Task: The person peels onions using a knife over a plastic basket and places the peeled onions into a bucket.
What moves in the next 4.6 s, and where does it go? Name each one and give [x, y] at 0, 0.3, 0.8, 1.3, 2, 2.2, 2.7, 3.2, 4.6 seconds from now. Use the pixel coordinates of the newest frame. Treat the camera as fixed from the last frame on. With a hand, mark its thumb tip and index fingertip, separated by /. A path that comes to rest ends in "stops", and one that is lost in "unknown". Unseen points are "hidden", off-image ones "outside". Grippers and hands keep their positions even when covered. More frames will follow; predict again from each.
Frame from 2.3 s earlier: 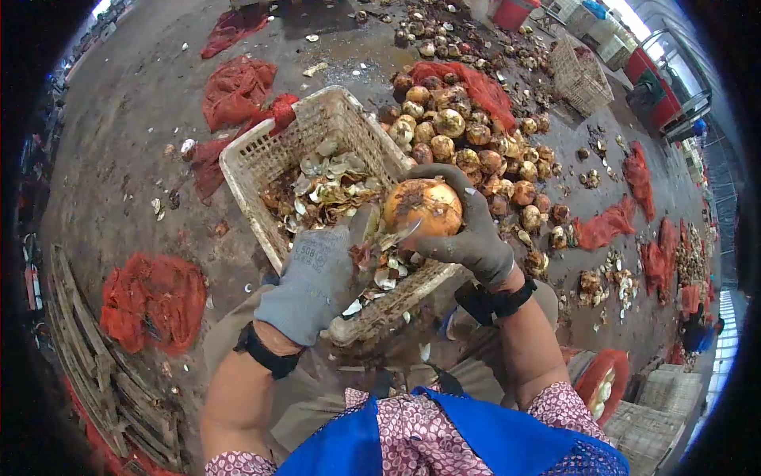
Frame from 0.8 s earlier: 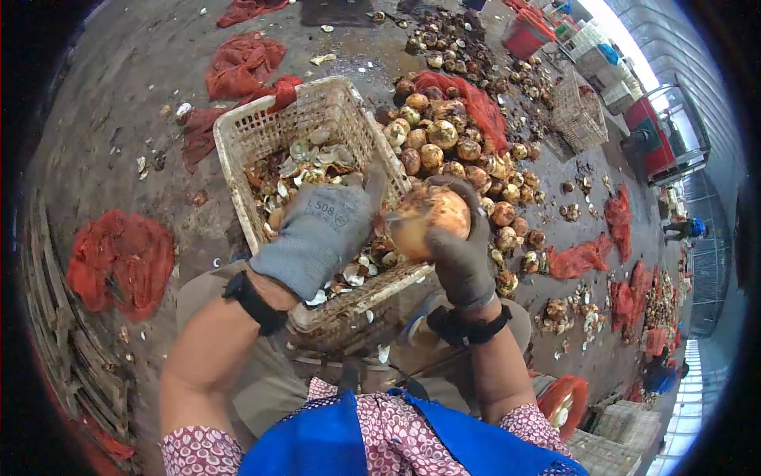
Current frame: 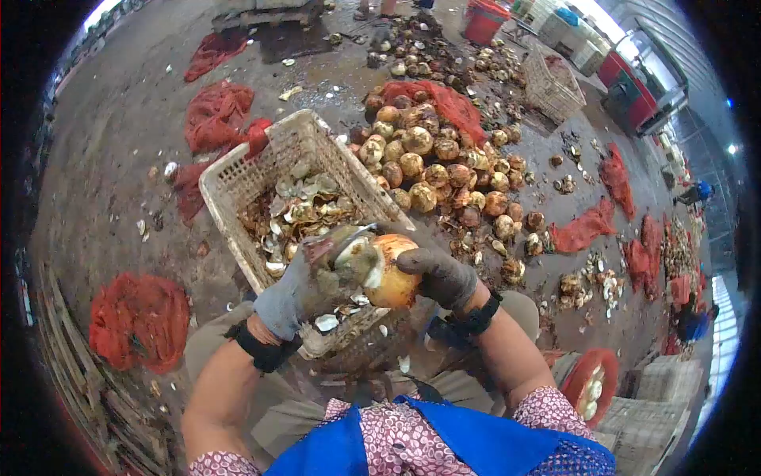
large yellow onion: [390, 270] [380, 240] [421, 221] [398, 218] [401, 220] [390, 221] [380, 259] [391, 206] [387, 225]
small curved knife: [341, 245] [384, 270] [307, 189] [308, 186] [377, 233] [370, 229] [353, 223] [333, 196] [338, 254]
left hand: [361, 258]/[366, 229] [367, 256]/[362, 222] [332, 219]/[318, 198] [328, 193]/[341, 170] [346, 244]/[351, 204] [351, 241]/[353, 208] [339, 224]/[340, 197] [342, 204]/[368, 214] [342, 276]/[353, 254]
right hand: [402, 257]/[367, 223] [409, 208]/[372, 209] [467, 196]/[421, 183] [426, 208]/[388, 194] [389, 242]/[392, 184] [381, 245]/[383, 187] [404, 262]/[360, 214] [409, 218]/[380, 175] [403, 222]/[367, 206]

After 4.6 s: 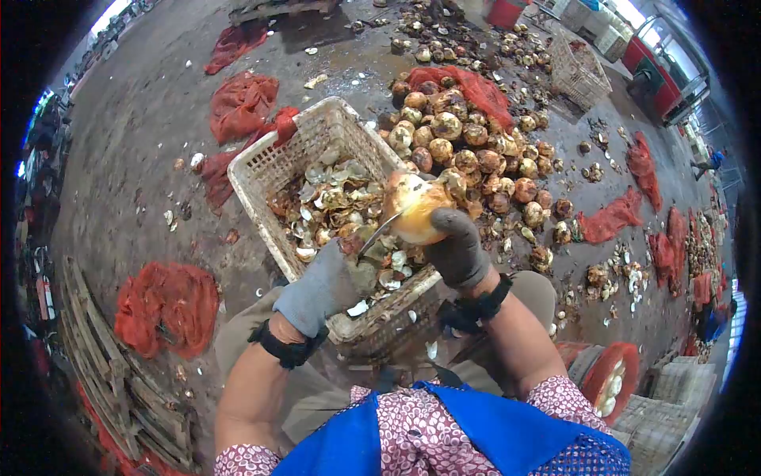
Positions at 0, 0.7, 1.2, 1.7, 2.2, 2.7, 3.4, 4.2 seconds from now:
large yellow onion: [420, 209] [427, 220] [446, 205] [408, 214] [412, 226] [396, 191] [436, 198] [422, 200]
small curved knife: [371, 239] [390, 241] [383, 233] [376, 226] [368, 217] [369, 203] [372, 179] [376, 198]
left hand: [375, 261]/[386, 239] [390, 264]/[391, 237] [390, 247]/[392, 237] [377, 258]/[386, 248] [390, 226]/[392, 191] [366, 203]/[361, 191] [414, 197]/[419, 160] [402, 213]/[401, 171]
right hand: [436, 207]/[400, 191] [435, 229]/[415, 182] [425, 226]/[462, 187] [431, 193]/[398, 178] [430, 203]/[402, 195] [377, 194]/[389, 174] [477, 183]/[426, 170] [416, 202]/[411, 185]

